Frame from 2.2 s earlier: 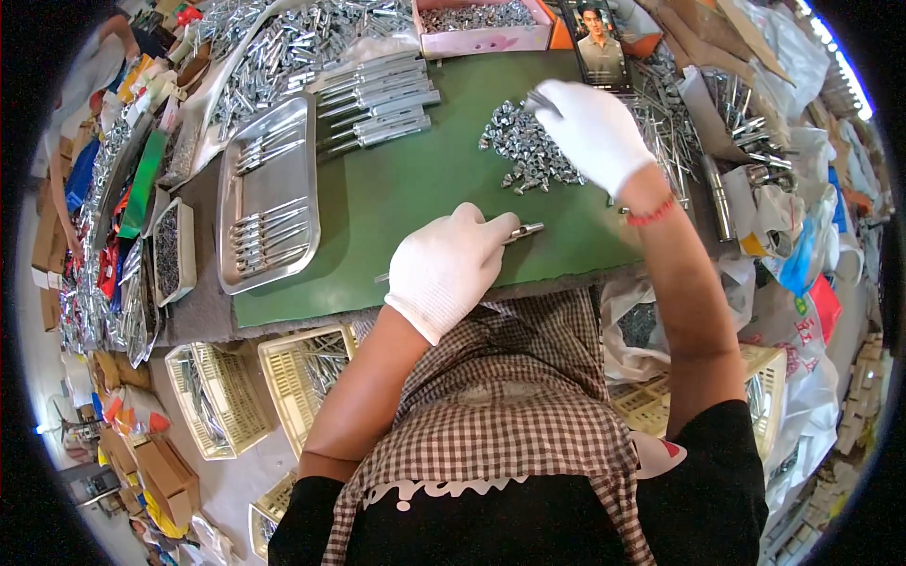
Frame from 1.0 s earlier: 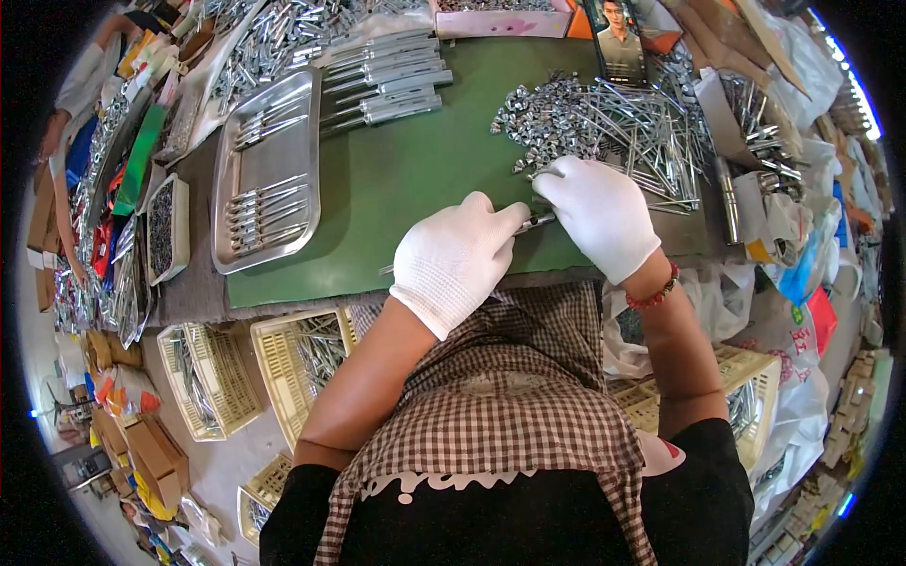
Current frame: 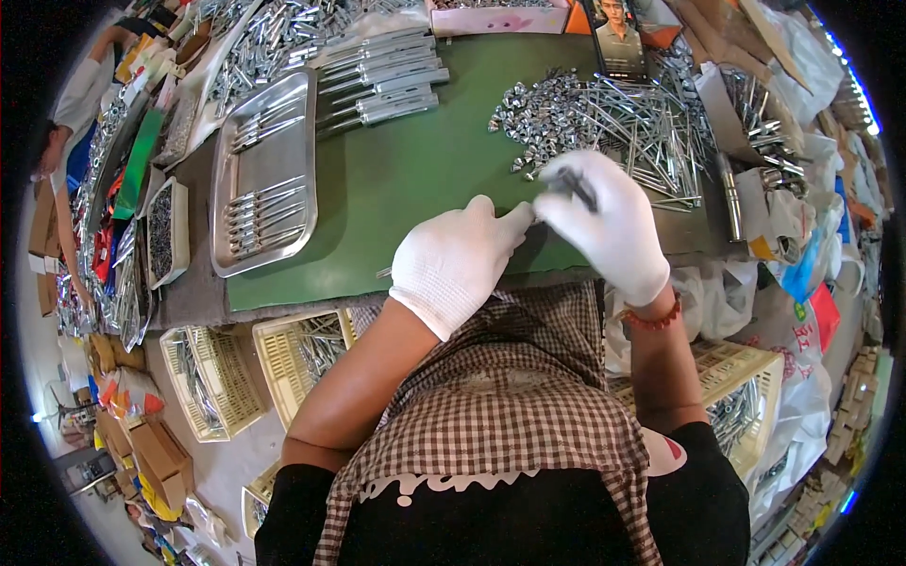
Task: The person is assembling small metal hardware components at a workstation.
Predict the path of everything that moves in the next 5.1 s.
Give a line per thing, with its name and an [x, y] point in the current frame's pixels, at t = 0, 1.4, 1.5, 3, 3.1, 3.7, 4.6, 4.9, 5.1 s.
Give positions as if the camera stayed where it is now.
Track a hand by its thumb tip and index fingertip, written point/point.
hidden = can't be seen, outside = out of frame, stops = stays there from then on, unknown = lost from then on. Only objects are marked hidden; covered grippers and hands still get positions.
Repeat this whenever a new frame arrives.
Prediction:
steel tube assembly with rod: [396, 112] [396, 112] [396, 112] [511, 216] [511, 215] [511, 226] [511, 224] [513, 229] [516, 236]
small dark metal hand tool: [575, 185] [601, 188] [602, 189] [583, 203] [584, 203] [602, 143] [557, 121] [544, 227] [565, 225]
left hand: [510, 237]/[520, 215] [381, 200]/[381, 171] [390, 164]/[388, 138] [494, 227]/[521, 201] [494, 226]/[520, 203] [494, 236]/[506, 219] [494, 231]/[506, 214] [492, 237]/[505, 217] [493, 245]/[506, 226]
right hand: [547, 194]/[548, 183] [598, 191]/[581, 181] [594, 193]/[574, 184] [554, 214]/[547, 209] [554, 215]/[548, 207] [592, 145]/[592, 135] [554, 126]/[544, 115] [532, 228]/[538, 219] [551, 220]/[550, 209]

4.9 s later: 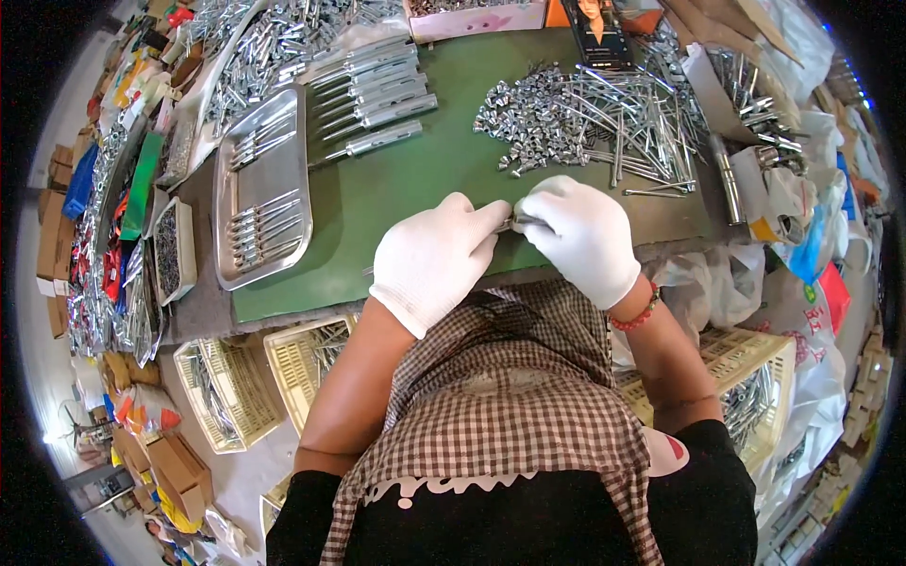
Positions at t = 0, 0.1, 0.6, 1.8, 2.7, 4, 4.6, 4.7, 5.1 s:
steel tube assembly with rod: [503, 226] [506, 233] [510, 234] [517, 229] [482, 242] [479, 269] [519, 230] [518, 227] [512, 227]
small dark metal hand tool: [535, 222] [556, 219] [545, 164] hidden [592, 184] [538, 253] hidden hidden hidden
thick steel cylinder mallet: [726, 180] [726, 180] [726, 180] [726, 180] [726, 180] [726, 180] [724, 173] [723, 164] [579, 232]
left hand: [484, 236]/[496, 215] [486, 243]/[498, 224] [490, 245]/[502, 230] [499, 249]/[507, 226] [478, 257]/[460, 250] [482, 283]/[472, 261] [514, 236]/[509, 222] stops
right hand: [523, 224]/[529, 215] [541, 214]/[540, 204] [555, 170]/[548, 159] [567, 172]/[552, 196] [614, 149]/[579, 193] [510, 261]/[507, 253] [716, 183]/[728, 185] [710, 183]/[721, 178] [579, 267]/[591, 211]

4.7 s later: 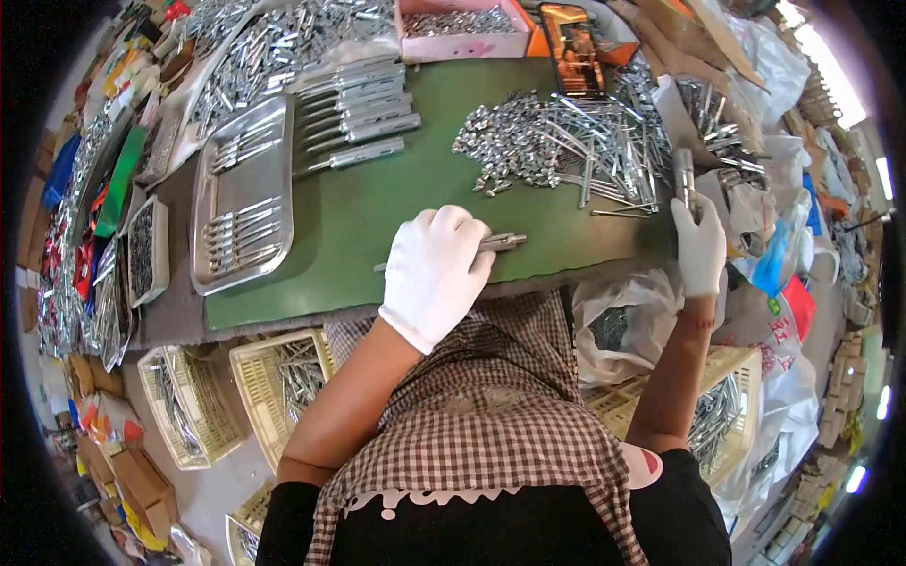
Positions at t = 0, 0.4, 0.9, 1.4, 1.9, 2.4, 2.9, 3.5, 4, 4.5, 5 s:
steel tube assembly with rod: [493, 243] [490, 242] [447, 273] hidden hidden hidden hidden hidden hidden hidden hidden
steel tube assembly with rod: [364, 153] [364, 153] [364, 153] [364, 153] [383, 165] [496, 242] [481, 250] [438, 191] hidden hidden hidden
small dark metal hand tool: hidden hidden hidden [610, 221] [569, 236] [550, 228] [543, 233] [593, 218] [612, 215] [629, 176] [629, 217]
thick steel cylinder mallet: [687, 187] [547, 250] [712, 208] [682, 229] stops
thin steel rod with sleeve: hidden hidden hidden hidden hidden hidden hidden [519, 212] [523, 175] [566, 159] [572, 165]
left hand: [483, 252]/[478, 241] [485, 251]/[479, 241] [436, 290]/[426, 272] [306, 317]/[302, 301] [384, 170]/[378, 156] [486, 259]/[488, 228] [472, 263]/[489, 240] [437, 203]/[447, 183] [556, 208]/[558, 207] [574, 189]/[583, 191] [562, 187]/[579, 187]
right hand: [673, 205]/[684, 200] [548, 283]/[561, 230] [699, 222]/[722, 209] [593, 207]/[585, 180] [551, 231]/[547, 214] [536, 226]/[508, 225] [521, 238]/[522, 261] [574, 220]/[568, 240] [596, 206]/[597, 203] [617, 176]/[623, 174] [613, 209]/[614, 200]

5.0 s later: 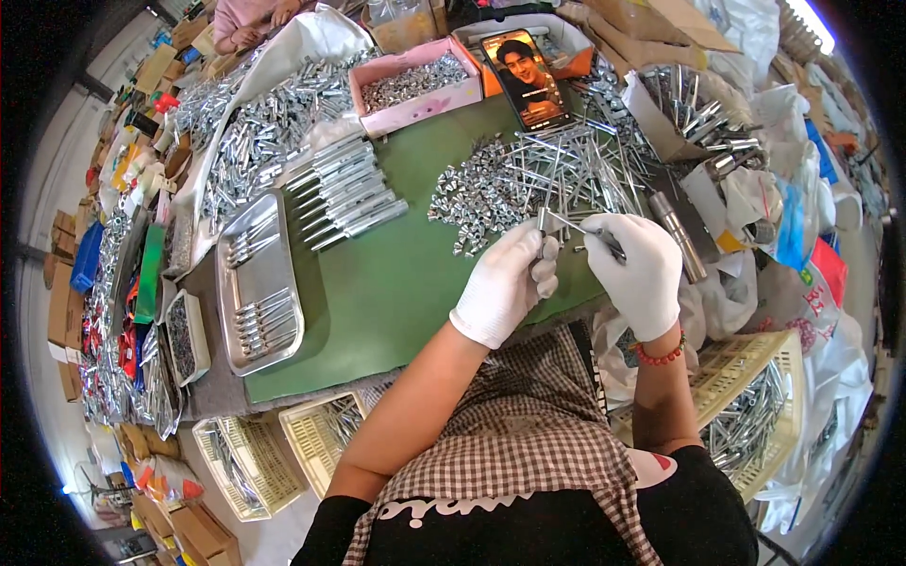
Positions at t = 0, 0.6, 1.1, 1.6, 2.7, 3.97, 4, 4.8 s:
small dark metal hand tool: [612, 245] [616, 229] [545, 217] [569, 197] hidden hidden hidden [323, 204]
thin steel rod with sleeve: [545, 205] [542, 204] [538, 207] [542, 202] [546, 235] hidden hidden hidden
thin steel pin: [569, 224] [569, 226] [566, 241] [564, 256] hidden hidden hidden hidden
left hand: [537, 232]/[559, 223] [536, 232]/[553, 225] [541, 232]/[550, 236] [536, 235]/[541, 232] [532, 242]/[539, 232] [420, 363]/[418, 352] [419, 345]/[417, 334] [330, 317]/[319, 301]
right hand: [594, 240]/[593, 231] [593, 231]/[590, 222] [544, 220]/[543, 206] [551, 195]/[553, 199] [827, 276]/[828, 275] [640, 310]/[650, 302] [641, 312]/[650, 304] [307, 219]/[301, 211]

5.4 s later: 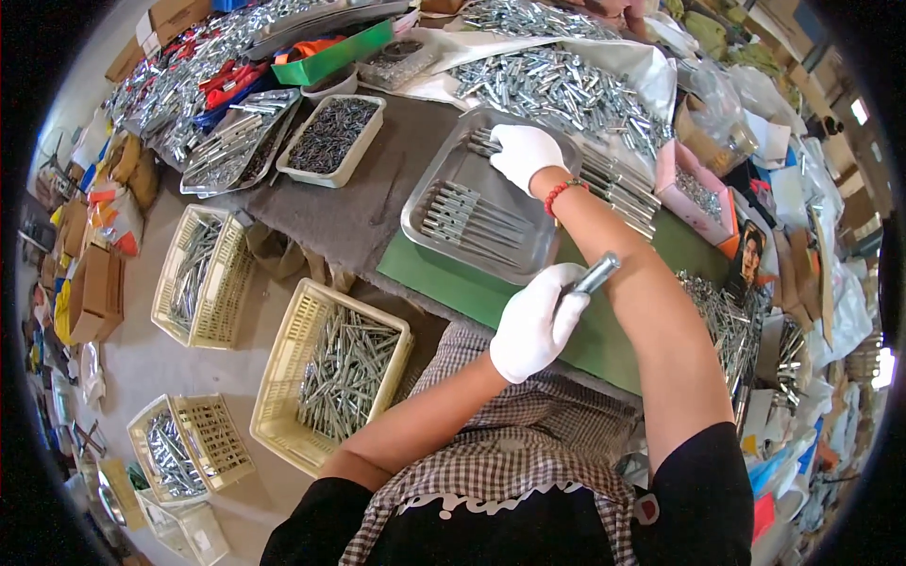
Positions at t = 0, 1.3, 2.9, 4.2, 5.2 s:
steel tube assembly with rod: [592, 279] [642, 386] [645, 389] [648, 370] [633, 359]
small dark metal hand tool: hidden [708, 404] [691, 408] [677, 376] [676, 321]
thin steel rod with sleeve: [486, 147] [710, 392] hidden hidden hidden
left hand: [579, 298]/[576, 276] [633, 400]/[630, 379] [638, 406]/[635, 381] [633, 379]/[648, 356] [618, 358]/[626, 352]
right hand: [491, 157]/[493, 145] [683, 390]/[696, 376] [658, 406]/[667, 372] [672, 371]/[651, 362] [676, 322]/[680, 319]

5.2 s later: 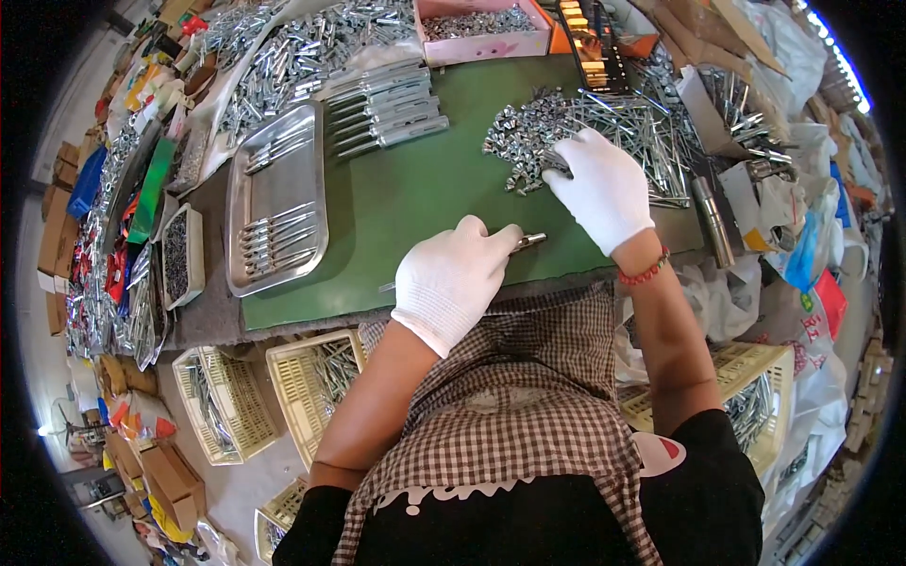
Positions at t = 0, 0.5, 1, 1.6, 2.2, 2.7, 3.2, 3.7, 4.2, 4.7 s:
steel tube assembly with rod: [518, 243] [514, 248] [518, 242] [519, 244] [520, 248] [520, 246] [530, 240] [529, 252] [322, 324] hidden
small dark metal hand tool: [556, 164] [549, 241] [611, 189] [585, 220] [546, 245] [543, 245] [586, 187] [570, 222] hidden hidden
left hand: [497, 254]/[506, 240] [499, 254]/[508, 240] [494, 256]/[506, 240] [500, 256]/[507, 241] [503, 259]/[512, 240] [505, 260]/[514, 241] [507, 257]/[516, 238] [513, 258]/[509, 251] [325, 329]/[315, 315] [304, 370]/[291, 350]
right hand: [555, 166]/[562, 158] [533, 241]/[539, 237] [606, 189]/[605, 181] [571, 221]/[575, 215] [537, 244]/[541, 235] [538, 243]/[547, 238] [595, 157]/[565, 196] [590, 180]/[554, 220] [761, 173]/[782, 166] [770, 171]/[784, 159]

